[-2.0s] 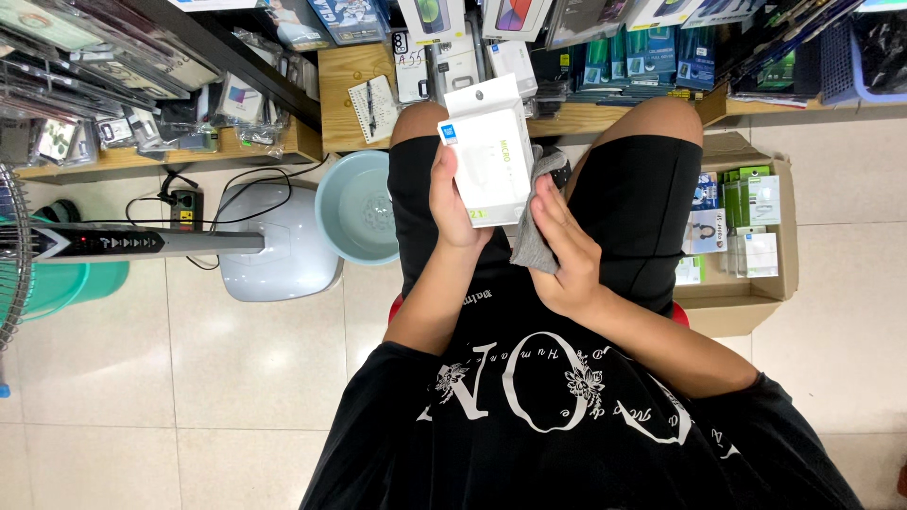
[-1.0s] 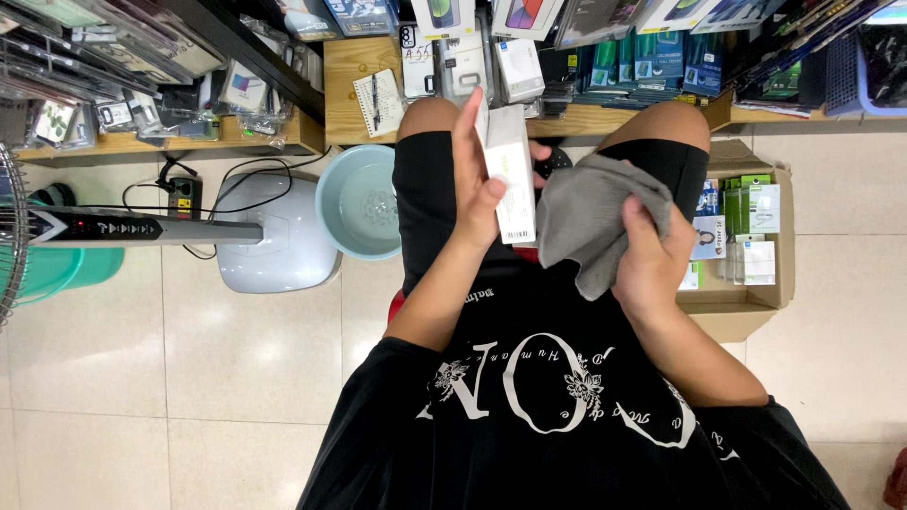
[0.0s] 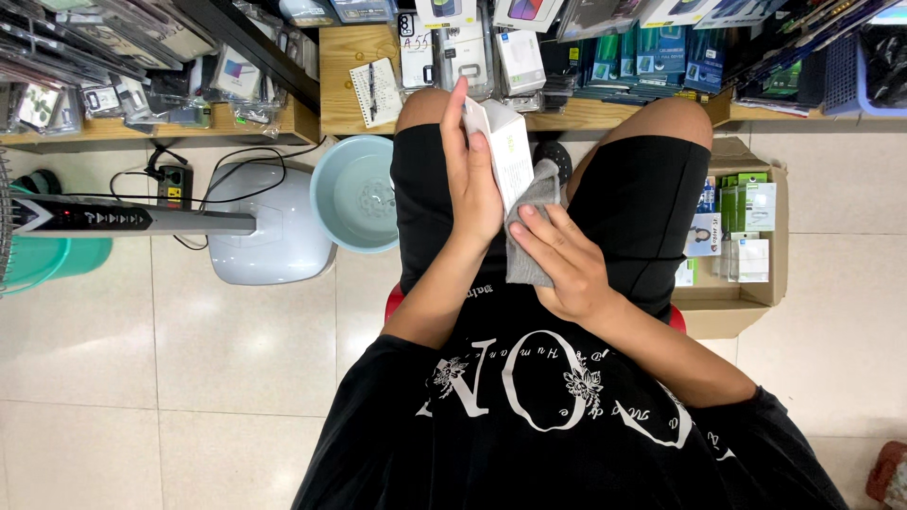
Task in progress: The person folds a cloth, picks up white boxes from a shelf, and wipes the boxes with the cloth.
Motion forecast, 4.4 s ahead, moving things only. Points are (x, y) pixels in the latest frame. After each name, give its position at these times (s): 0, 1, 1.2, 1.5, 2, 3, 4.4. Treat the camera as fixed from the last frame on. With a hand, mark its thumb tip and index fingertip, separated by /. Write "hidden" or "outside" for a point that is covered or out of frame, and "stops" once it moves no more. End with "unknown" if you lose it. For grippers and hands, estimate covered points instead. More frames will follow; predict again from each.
white charger box: (507, 153) (504, 139) (504, 142) (497, 149) (493, 156) (481, 153) (511, 153)
gray cloth: (533, 227) (523, 191) (519, 207) (520, 222) (578, 210) (553, 234) (565, 231)
left hand: (475, 137)/(460, 86) (486, 134)/(476, 88) (473, 126)/(462, 83) (463, 122)/(454, 80) (470, 136)/(462, 75) (435, 128)/(475, 87) (473, 142)/(487, 83)
right hand: (547, 254)/(519, 230) (517, 222)/(509, 186) (519, 236)/(503, 204) (527, 251)/(502, 222) (610, 195)/(596, 159) (567, 251)/(549, 209) (569, 228)/(556, 202)

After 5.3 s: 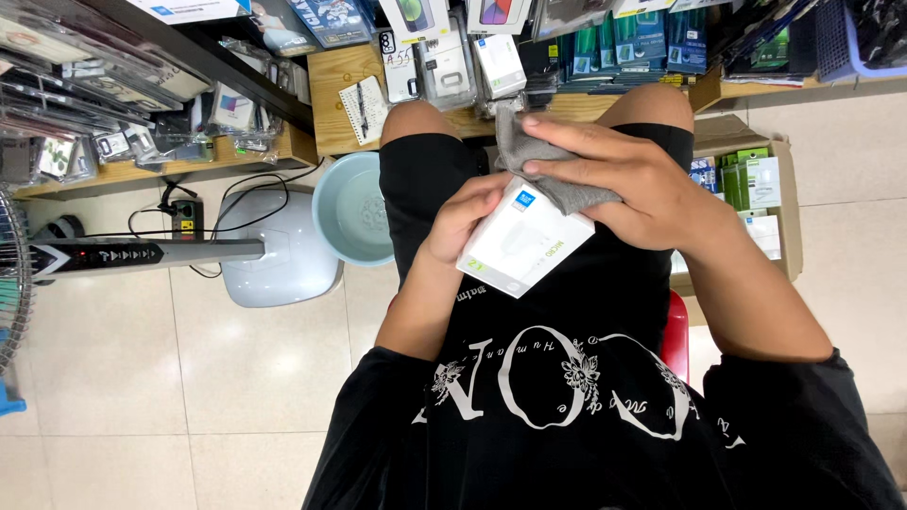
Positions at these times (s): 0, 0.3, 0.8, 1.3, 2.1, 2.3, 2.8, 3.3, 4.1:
white charger box: (523, 238) (520, 244) (511, 224) (527, 214) (540, 227) (545, 219) (550, 216) (558, 212) (563, 204)
gray cloth: (550, 167) (558, 175) (598, 184) (606, 180) (592, 202) (594, 179) (610, 176) (639, 155) (634, 167)
left hand: (502, 196)/(524, 206) (498, 202)/(536, 204) (475, 204)/(520, 171) (513, 215)/(533, 162) (542, 210)/(559, 157) (534, 210)/(556, 158) (535, 206)/(559, 160) (529, 196)/(558, 148) (549, 201)/(577, 143)
right hand: (580, 184)/(530, 167) (588, 202)/(547, 186) (625, 192)/(594, 171) (625, 158)/(614, 148) (578, 180)/(556, 179) (587, 175)/(580, 164) (600, 168)/(595, 156) (626, 152)/(632, 141) (614, 151)/(616, 146)

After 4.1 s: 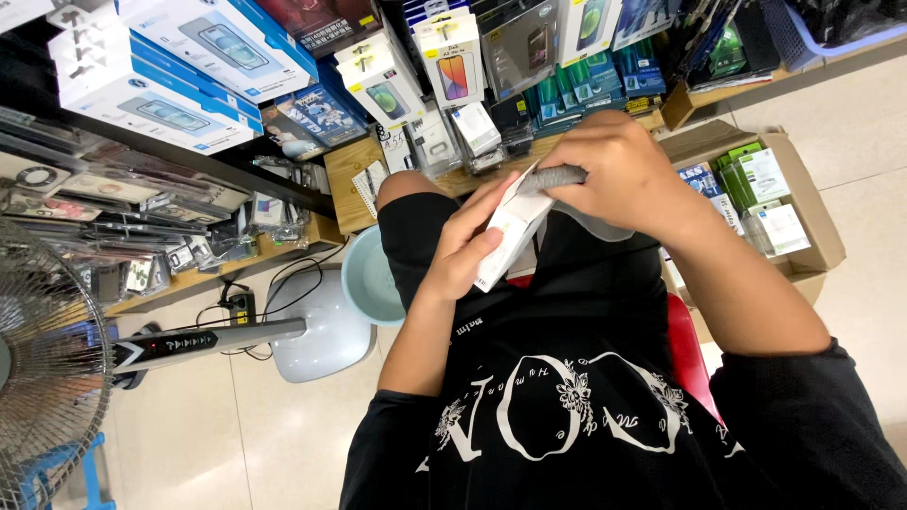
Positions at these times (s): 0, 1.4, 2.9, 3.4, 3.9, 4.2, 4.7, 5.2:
white charger box: (513, 227) (500, 227) (497, 240) (511, 240) (500, 232) (485, 228) (457, 201) (418, 155)
gray cloth: (564, 184) (541, 172) (544, 205) (550, 198) (555, 201) (557, 203) (531, 193) (478, 218)
left hand: (500, 227)/(512, 175) (488, 221)/(496, 169) (472, 215)/(489, 211) (487, 216)/(502, 215) (471, 212)/(486, 211) (451, 211)/(471, 205) (409, 197)/(456, 156) (380, 161)/(388, 137)
right hand: (545, 175)/(543, 170) (526, 169)/(522, 165) (501, 188)/(496, 172) (500, 181)/(493, 162) (507, 177)/(504, 165) (517, 189)/(516, 169) (532, 136)/(530, 143) (479, 200)/(476, 182)

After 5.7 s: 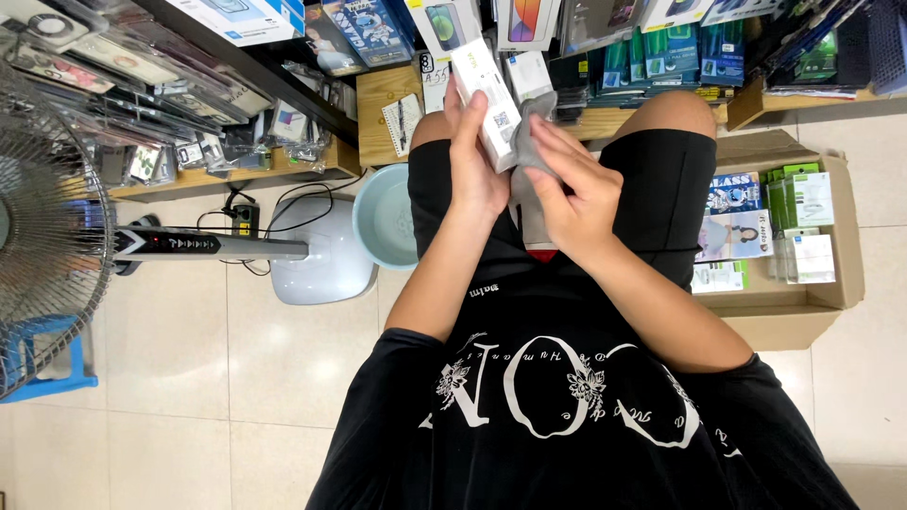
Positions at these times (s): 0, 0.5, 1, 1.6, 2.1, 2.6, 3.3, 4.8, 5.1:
white charger box: (486, 103) (487, 86) (485, 115) (480, 119) (474, 131) (475, 107) (541, 177) (526, 145) (532, 114)
gray cloth: (533, 156) (584, 122) (578, 123) (574, 162) (545, 198) (541, 199) (612, 135) (554, 175) (541, 193)
left hand: (473, 98)/(468, 69) (446, 83)/(491, 49) (444, 118)/(502, 82) (477, 151)/(485, 91) (514, 165)/(480, 94) (508, 132)/(474, 79) (516, 172)/(541, 110) (531, 166)/(534, 91) (524, 138)/(516, 59)
right hand: (531, 161)/(531, 140) (570, 170)/(574, 143) (538, 194)/(533, 167) (541, 211)/(554, 175) (565, 182)/(564, 144) (577, 160)/(565, 141) (619, 179)/(609, 136) (552, 168)/(577, 85) (517, 208)/(564, 134)

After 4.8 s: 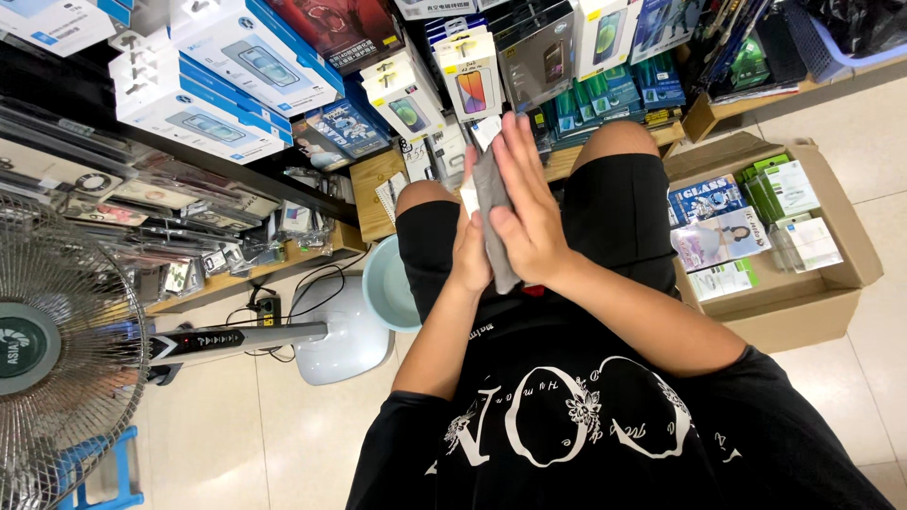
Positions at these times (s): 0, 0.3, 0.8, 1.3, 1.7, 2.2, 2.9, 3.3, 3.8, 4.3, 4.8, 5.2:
white charger box: (472, 195) (470, 170) (496, 201) (478, 170) (487, 236) (472, 180) (470, 225) (452, 176) (476, 220) (435, 176) (442, 201) (450, 212)
gray cloth: (495, 215) (495, 233) (549, 187) (504, 230) (492, 208) (492, 229) (476, 206) (479, 238) (481, 210) (505, 238) (495, 204) (506, 208)
left hand: (478, 212)/(471, 152) (465, 190)/(449, 131) (462, 194)/(470, 155) (451, 172)/(444, 137) (476, 209)/(481, 168) (447, 188)/(444, 148) (454, 198)/(459, 153) (424, 175)/(416, 142) (471, 218)/(477, 179) (396, 181)/(423, 150) (402, 202)/(417, 178) (428, 225)/(408, 199)
right hand: (491, 209)/(494, 141) (478, 250)/(502, 181) (550, 182)/(545, 140) (491, 277)/(475, 238) (482, 223)/(468, 174) (485, 250)/(476, 206) (472, 206)/(459, 151) (476, 270)/(461, 237) (474, 203)/(462, 151) (516, 227)/(505, 195) (482, 234)/(474, 200) (507, 230)/(504, 184)

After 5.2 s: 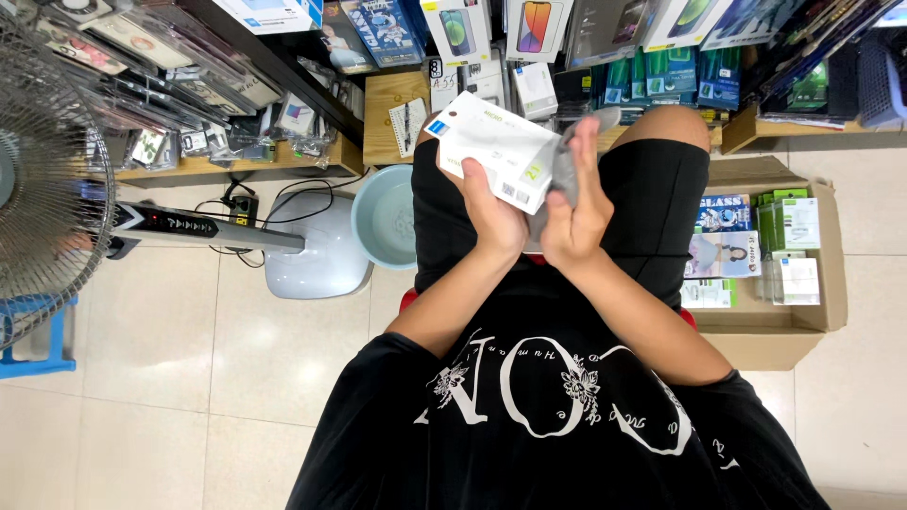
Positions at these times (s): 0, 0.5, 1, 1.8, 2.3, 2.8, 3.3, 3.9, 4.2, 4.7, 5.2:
white charger box: (496, 152) (515, 185) (474, 147) (500, 169) (474, 132) (542, 145) (511, 166) (500, 143) (512, 155) (505, 143) (496, 159)
gray cloth: (564, 163) (557, 166) (504, 204) (577, 169) (527, 217) (557, 217) (571, 215) (518, 188) (530, 187) (515, 192) (570, 200)
left hand: (470, 159)/(453, 125) (506, 194)/(513, 141) (449, 165)/(458, 117) (445, 155)/(492, 105) (477, 144)/(425, 84) (528, 165)/(479, 110) (482, 153)/(518, 124) (477, 153)/(504, 122) (487, 162)/(518, 139) (473, 148)/(510, 126) (466, 153)/(497, 119)
right hand: (558, 188)/(570, 136) (571, 195)/(562, 137) (495, 243)/(486, 209) (590, 164)/(596, 108) (536, 193)/(530, 170) (575, 162)/(560, 145) (591, 174)/(577, 168) (501, 241)/(492, 202) (510, 240)/(501, 191) (493, 239)/(485, 202) (589, 196)/(593, 159)

